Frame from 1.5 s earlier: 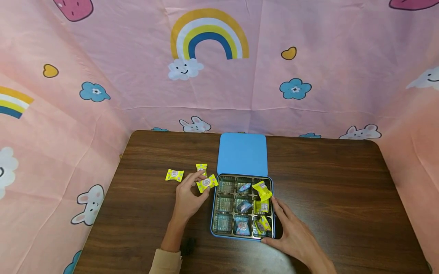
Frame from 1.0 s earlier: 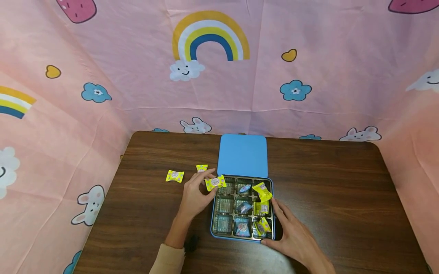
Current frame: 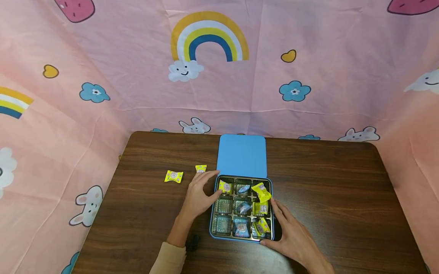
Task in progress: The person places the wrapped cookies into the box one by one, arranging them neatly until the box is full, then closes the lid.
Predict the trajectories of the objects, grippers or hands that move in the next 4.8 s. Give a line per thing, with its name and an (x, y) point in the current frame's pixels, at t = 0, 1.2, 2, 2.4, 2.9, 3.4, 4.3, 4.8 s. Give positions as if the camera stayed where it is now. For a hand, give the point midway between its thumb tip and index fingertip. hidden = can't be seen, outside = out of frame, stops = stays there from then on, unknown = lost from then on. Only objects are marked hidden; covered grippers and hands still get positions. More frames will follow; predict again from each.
left hand: (214, 181) (202, 172) (199, 169) (199, 169) (199, 170) (197, 171) (194, 169) (195, 168)

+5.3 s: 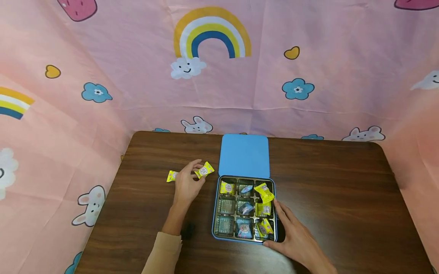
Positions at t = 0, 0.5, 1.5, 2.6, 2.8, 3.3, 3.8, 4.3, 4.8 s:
yellow wrapped cookie: (204, 170) (204, 170) (210, 175) (217, 188) (218, 189) (218, 193) (221, 198) (222, 201) (223, 203)
left hand: (196, 168) (197, 170) (203, 176) (211, 190) (212, 191) (212, 194) (215, 200) stops

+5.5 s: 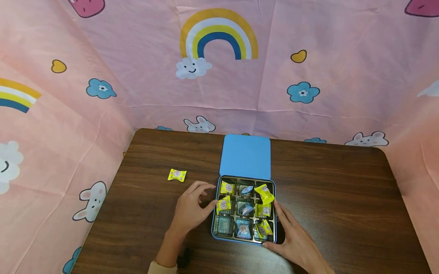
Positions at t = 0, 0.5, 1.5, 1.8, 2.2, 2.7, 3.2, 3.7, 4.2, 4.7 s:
left hand: (209, 194) (203, 188) (196, 183) (198, 183) (194, 181) (189, 178) (185, 176) (180, 174) stops

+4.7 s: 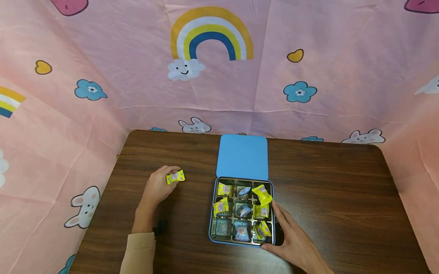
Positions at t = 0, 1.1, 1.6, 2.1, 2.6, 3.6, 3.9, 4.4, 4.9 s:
yellow wrapped cookie: (175, 177) (181, 179) (186, 185) (193, 190) (194, 191) (207, 197) (209, 199) (211, 206) (214, 212)
left hand: (172, 176) (178, 178) (183, 183) (190, 187) (192, 188) (200, 197) (202, 199) (205, 207) (208, 212)

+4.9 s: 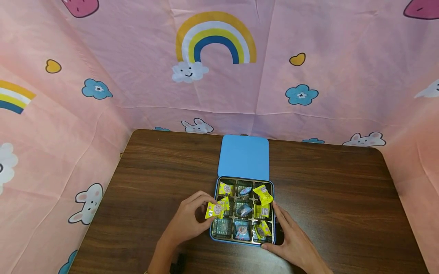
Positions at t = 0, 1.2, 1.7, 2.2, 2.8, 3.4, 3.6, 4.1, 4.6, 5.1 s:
yellow wrapped cookie: (215, 210) (218, 221) (219, 227) stops
left hand: (209, 211) (213, 221) (215, 219) (215, 214) (209, 205) (206, 197) (205, 195) (204, 188) (204, 183) (204, 177)
right hand: (260, 221) (260, 221) (260, 221) (260, 221) (260, 221) (264, 214) (266, 212) (269, 204) (272, 197) (273, 188)

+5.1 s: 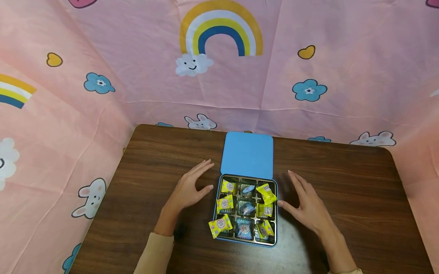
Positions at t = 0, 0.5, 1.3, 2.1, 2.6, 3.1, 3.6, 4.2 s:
right hand: (277, 187) (277, 180) (276, 175) (274, 170) (272, 168) (269, 167) (267, 166) (264, 166)

